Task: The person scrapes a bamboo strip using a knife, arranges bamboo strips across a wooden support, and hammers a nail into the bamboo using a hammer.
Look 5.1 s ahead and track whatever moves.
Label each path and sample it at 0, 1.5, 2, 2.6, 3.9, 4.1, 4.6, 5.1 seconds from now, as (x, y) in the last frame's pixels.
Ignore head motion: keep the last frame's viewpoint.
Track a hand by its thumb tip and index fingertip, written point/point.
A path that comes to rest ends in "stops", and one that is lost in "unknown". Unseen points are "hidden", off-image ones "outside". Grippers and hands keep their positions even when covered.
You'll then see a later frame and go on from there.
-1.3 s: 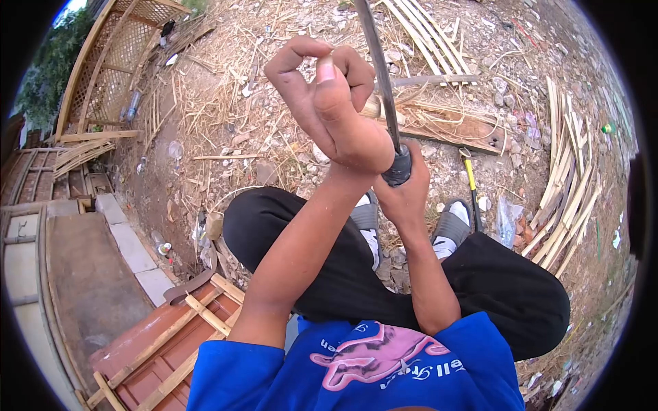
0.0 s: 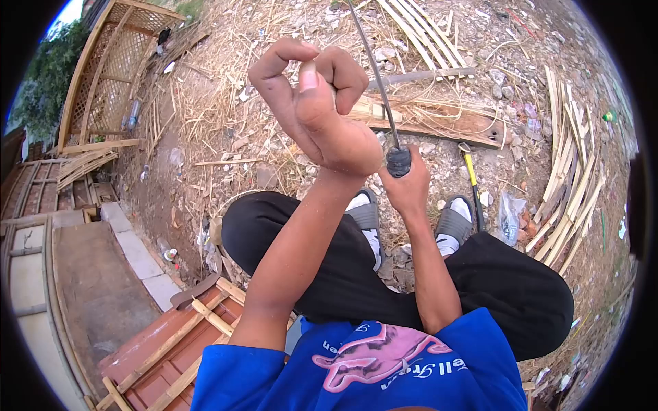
machete with black handle: (390, 115) (398, 137) (405, 148) (404, 150) (410, 155) (410, 155) (400, 141) (406, 150)
bamboo strip: (360, 106) (349, 97) (359, 101) (360, 96) (368, 106) (384, 108) (365, 103) (363, 101)
left hand: (315, 72)/(310, 38) (321, 69)/(324, 34) (341, 84)/(343, 44) (339, 71)/(342, 32) (349, 87)/(357, 50) (364, 90)/(374, 52) (335, 77)/(343, 41) (336, 78)/(344, 45)
right hand: (384, 165)/(397, 148) (387, 177)/(399, 171) (400, 187)/(409, 181) (396, 187)/(407, 177) (403, 191)/(413, 185) (404, 192)/(413, 186) (394, 183)/(404, 173) (397, 189)/(408, 181)

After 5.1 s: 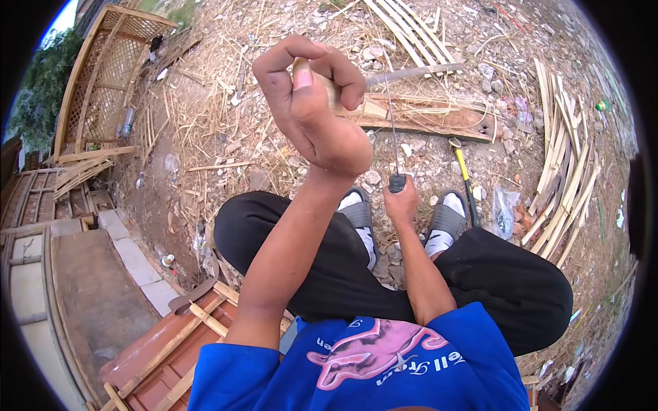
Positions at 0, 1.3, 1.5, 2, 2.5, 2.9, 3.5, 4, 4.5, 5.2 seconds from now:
machete with black handle: (395, 147) (399, 161) (396, 142) (378, 106) (396, 130) (391, 104) (394, 127) (397, 117) (405, 162) (395, 160)
bamboo strip: (333, 95) (331, 100) (334, 95) (324, 97) (304, 98) (348, 92) (324, 100) (367, 97) (381, 102) (319, 114)
left hand: (305, 74)/(313, 43) (296, 74)/(301, 42) (311, 75)/(317, 40) (303, 83)/(340, 66) (280, 79)/(319, 84) (330, 69)/(368, 82) (295, 80)/(341, 94) (351, 77)/(392, 93) (362, 94)/(399, 110) (234, 92)/(279, 84)
right hand: (388, 186)/(398, 178) (392, 199)/(402, 193) (384, 185)/(396, 178) (353, 153)/(373, 136) (393, 173)/(403, 164) (384, 153)/(396, 137) (393, 175)/(404, 164) (392, 163)/(404, 150) (402, 196)/(412, 188) (396, 172)/(408, 166)

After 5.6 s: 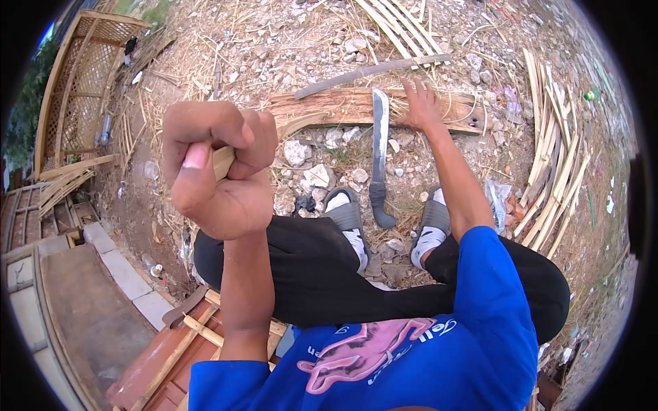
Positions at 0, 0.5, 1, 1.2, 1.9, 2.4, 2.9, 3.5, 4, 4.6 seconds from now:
bamboo strip: (228, 154) (289, 106) (290, 107) (288, 105) (305, 108) (291, 138) (302, 162) (409, 218) (427, 248) (417, 236)
bunch of thin bamboo shavings: (417, 103) (431, 96) (437, 97) (448, 94) hidden hidden hidden hidden hidden hidden
left hand: (193, 155)/(232, 139) (193, 156)/(226, 145) (192, 154)/(222, 145) (190, 152)/(220, 143) (205, 154)/(238, 145) (207, 139)/(237, 119) (217, 108)/(271, 76) (457, 271)/(454, 148) (445, 281)/(464, 214) (437, 269)/(456, 177)
right hand: (399, 118)/(406, 80) (412, 112)/(411, 93) (419, 109)/(418, 102) (433, 102)/(425, 96) (477, 65)/(475, 52) (439, 138)/(439, 129) (477, 189)/(464, 155) (442, 245)/(429, 230) (446, 233)/(428, 228) (447, 245)/(432, 233)

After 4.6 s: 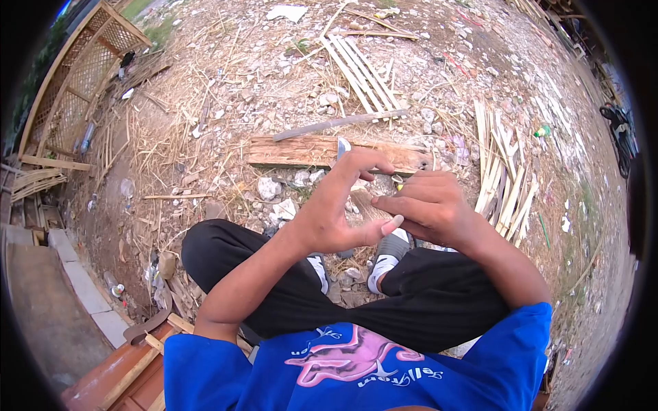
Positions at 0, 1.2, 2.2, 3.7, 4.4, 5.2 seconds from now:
machete with black handle: (342, 150) (340, 191) (347, 188) (328, 184) (341, 194) (338, 198)
bamboo strip: (368, 206) (285, 131) (279, 125) (267, 127) (277, 129) (288, 130)
left hand: (384, 226)/(387, 165) (240, 99)/(257, 108) (232, 87)/(258, 98) (205, 100)/(235, 112) (222, 96)/(253, 112) (233, 94)/(260, 109)
right hand: (390, 218)/(377, 202) (328, 240)/(348, 225) (335, 218)/(344, 215) (325, 219)/(333, 212) (339, 235)/(350, 224) (367, 215)/(366, 214)

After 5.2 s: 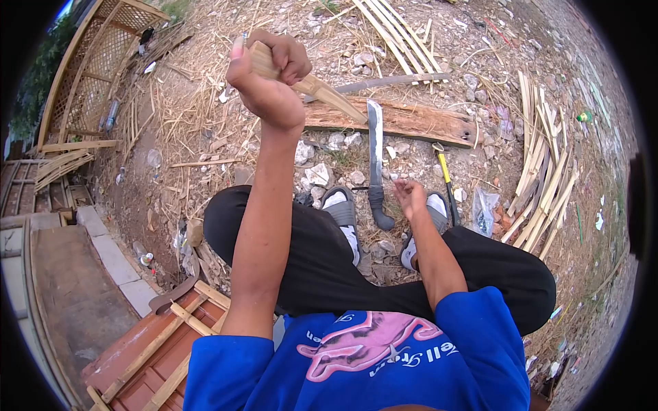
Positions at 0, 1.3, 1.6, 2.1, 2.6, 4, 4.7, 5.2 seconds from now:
machete with black handle: (375, 164) (375, 164) (374, 164) (381, 152) (316, 118) (338, 133) (333, 132) (348, 134)
bamboo strip: (311, 86) (312, 88) (315, 88) (294, 86) (298, 90) (299, 86) (310, 84) (312, 81)
left hand: (238, 47)/(276, 63) (236, 48)/(279, 64) (239, 50)/(279, 64) (215, 57)/(250, 63) (214, 65)/(250, 71) (192, 69)/(233, 69) (209, 56)/(250, 62) (212, 55)/(252, 58)
right hand: (405, 184)/(404, 183) (400, 180)/(398, 183) (369, 200)/(385, 196) (367, 185)/(378, 183) (317, 176)/(327, 168) (337, 177)/(342, 178) (341, 182)/(345, 177) (348, 179)/(351, 179)

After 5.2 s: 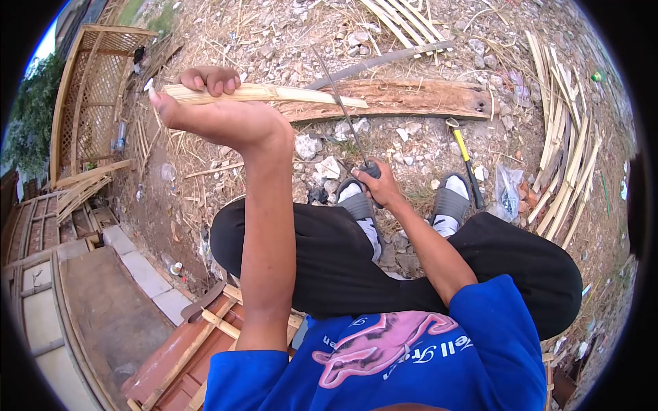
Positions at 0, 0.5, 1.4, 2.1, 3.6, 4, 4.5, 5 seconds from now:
machete with black handle: (350, 125) (325, 117) (355, 131) (357, 124) (324, 119) (379, 141) (351, 113) (386, 140)
bamboo strip: (271, 92) (271, 92) (278, 96) (285, 84) (275, 98) (281, 97) (284, 101) (231, 104)
left hand: (150, 103)/(198, 86) (155, 113)/(200, 91) (154, 114)/(204, 88) (164, 101)/(214, 76) (158, 114)/(203, 94) (166, 111)/(222, 91) (158, 120)/(222, 111) (94, 166)/(157, 130)
right hand: (355, 174)/(360, 173) (338, 171)/(345, 169) (364, 179)/(371, 179) (365, 168)/(368, 170) (341, 169)/(348, 167) (381, 168)/(385, 177) (352, 157)/(357, 158) (388, 173)/(398, 174)

